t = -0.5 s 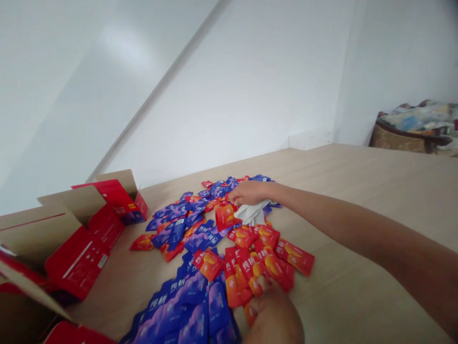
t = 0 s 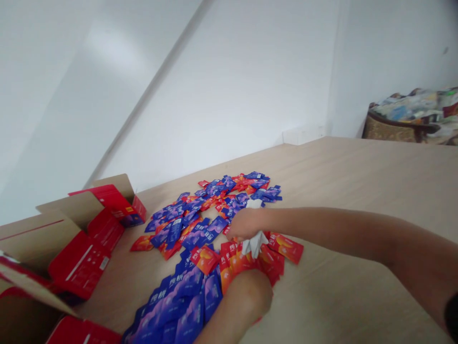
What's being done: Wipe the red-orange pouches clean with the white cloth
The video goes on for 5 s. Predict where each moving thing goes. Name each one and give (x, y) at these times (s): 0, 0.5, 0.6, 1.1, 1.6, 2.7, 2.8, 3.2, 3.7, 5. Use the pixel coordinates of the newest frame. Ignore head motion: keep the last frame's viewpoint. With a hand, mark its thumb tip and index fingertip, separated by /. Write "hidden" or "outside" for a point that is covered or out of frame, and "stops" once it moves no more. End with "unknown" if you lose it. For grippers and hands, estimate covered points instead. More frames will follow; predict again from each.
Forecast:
white cloth: (254, 243) (247, 237) (247, 243) (245, 249) (245, 238) (244, 239) (245, 237) (246, 237) (247, 237) (250, 236)
right hand: (239, 240)/(238, 242) (248, 238)/(238, 222) (252, 248)/(240, 236) (251, 250)/(242, 244) (251, 242)/(243, 233) (251, 242)/(240, 234) (251, 238)/(241, 228) (252, 239)/(243, 230) (251, 241)/(244, 233) (254, 238)/(249, 231)

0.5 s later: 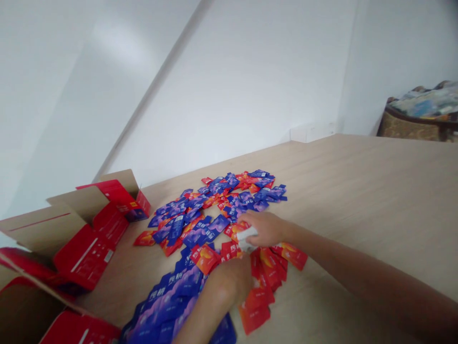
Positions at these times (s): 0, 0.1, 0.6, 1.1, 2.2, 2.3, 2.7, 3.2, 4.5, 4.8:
white cloth: (248, 239) (248, 245) (245, 251) (246, 239) (244, 240) (246, 238) (247, 238) (247, 238) (251, 237) (250, 247)
left hand: (253, 287)/(249, 263) (258, 289)/(251, 262) (268, 306)/(257, 266) (259, 290)/(258, 267) (257, 291)/(259, 268) (257, 291)/(259, 268) (259, 292)/(259, 269) (257, 293)/(258, 269) (259, 289)/(260, 270) (260, 293)/(258, 271)
right hand: (248, 240)/(239, 223) (253, 251)/(240, 237) (252, 252)/(242, 245) (252, 244)/(244, 233) (251, 244)/(241, 234) (252, 240)/(242, 228) (253, 241)/(244, 230) (252, 243)/(245, 234) (256, 239)/(251, 232) (253, 249)/(248, 240)

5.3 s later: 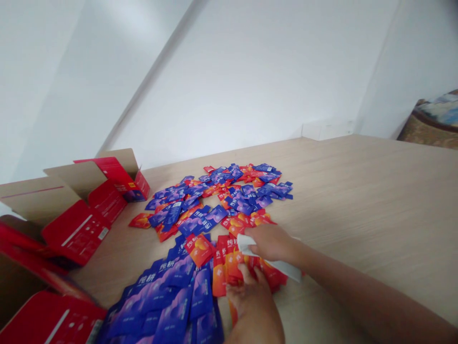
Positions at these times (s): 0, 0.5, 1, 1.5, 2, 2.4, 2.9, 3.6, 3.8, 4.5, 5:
white cloth: (248, 246) (248, 240) (248, 237) (249, 232) (249, 238) (248, 239) (250, 243) (241, 245) (242, 244) (244, 240) (245, 233)
left hand: (265, 294)/(251, 271) (266, 293)/(251, 270) (262, 294)/(251, 271) (249, 292)/(256, 269) (250, 295)/(257, 270) (251, 294)/(258, 270) (250, 295)/(256, 268) (249, 296)/(256, 270) (251, 300)/(256, 276) (272, 315)/(259, 270) (255, 294)/(258, 269)
right hand: (253, 246)/(248, 237) (254, 243)/(250, 234) (253, 241)/(250, 232) (254, 237)/(250, 226) (253, 239)/(247, 228) (252, 243)/(247, 233) (254, 247)/(251, 238) (245, 249)/(241, 237) (246, 248)/(242, 235) (246, 241)/(246, 228) (250, 239)/(243, 225)

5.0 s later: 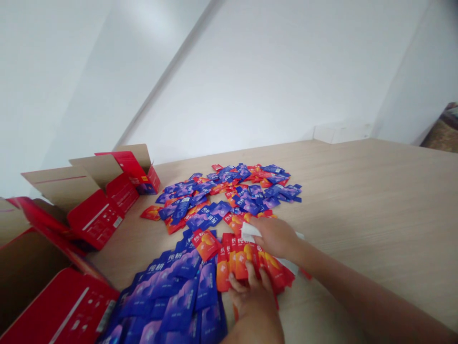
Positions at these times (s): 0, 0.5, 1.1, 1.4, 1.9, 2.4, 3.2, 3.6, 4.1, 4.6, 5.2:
white cloth: (251, 232) (248, 240) (245, 254) (248, 239) (248, 235) (246, 240) (242, 251) (243, 255) (243, 246) (244, 243) (240, 242)
right hand: (256, 238)/(250, 224) (254, 246)/(246, 234) (250, 258)/(245, 247) (253, 243)/(247, 233) (253, 239)/(249, 227) (252, 245)/(246, 234) (247, 258)/(242, 247) (248, 258)/(243, 247) (248, 252)/(242, 242) (248, 251)/(243, 241) (244, 244)/(239, 237)

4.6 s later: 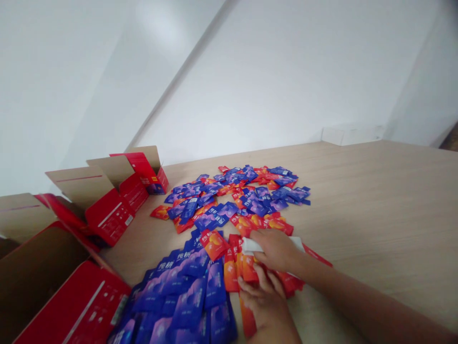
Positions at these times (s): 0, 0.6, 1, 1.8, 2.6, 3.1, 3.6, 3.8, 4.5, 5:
white cloth: (253, 246) (249, 244) (251, 256) (253, 241) (251, 252) (254, 253) (255, 254) (253, 246) (254, 248) (256, 243)
left hand: (263, 297)/(269, 274) (265, 294)/(271, 275) (266, 295)/(272, 274) (265, 294)/(271, 274) (265, 295)/(270, 274) (263, 295)/(270, 275) (265, 299)/(269, 274) (266, 300)/(270, 276) (270, 299)/(270, 276) (273, 300)/(273, 276)
right hand: (257, 253)/(252, 243) (253, 247)/(248, 239) (255, 259)/(250, 252) (256, 247)/(252, 243) (257, 258)/(254, 252) (258, 258)/(254, 251) (257, 256)/(255, 250) (257, 250)/(254, 243) (257, 253)/(254, 246) (257, 248)/(253, 241)

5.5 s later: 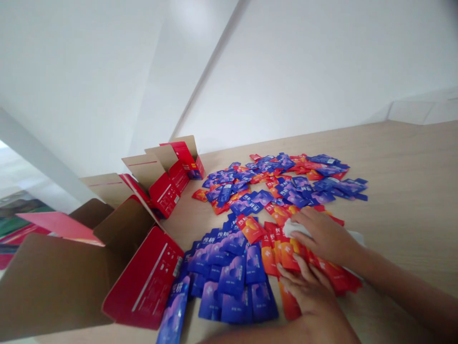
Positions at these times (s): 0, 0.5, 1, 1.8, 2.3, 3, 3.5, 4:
white cloth: (295, 229) (295, 229) (290, 245) (293, 230) (293, 229) (292, 240) (290, 241) (290, 235)
left hand: (313, 288)/(314, 265) (308, 283)/(311, 265) (301, 282)/(310, 262) stops
right hand: (295, 232)/(291, 224) (298, 237)/(288, 224) (297, 243)/(284, 236) (303, 233)/(290, 224) (303, 233)/(290, 223) (301, 242)/(292, 238) (301, 242)/(293, 239) (300, 239)/(290, 233)

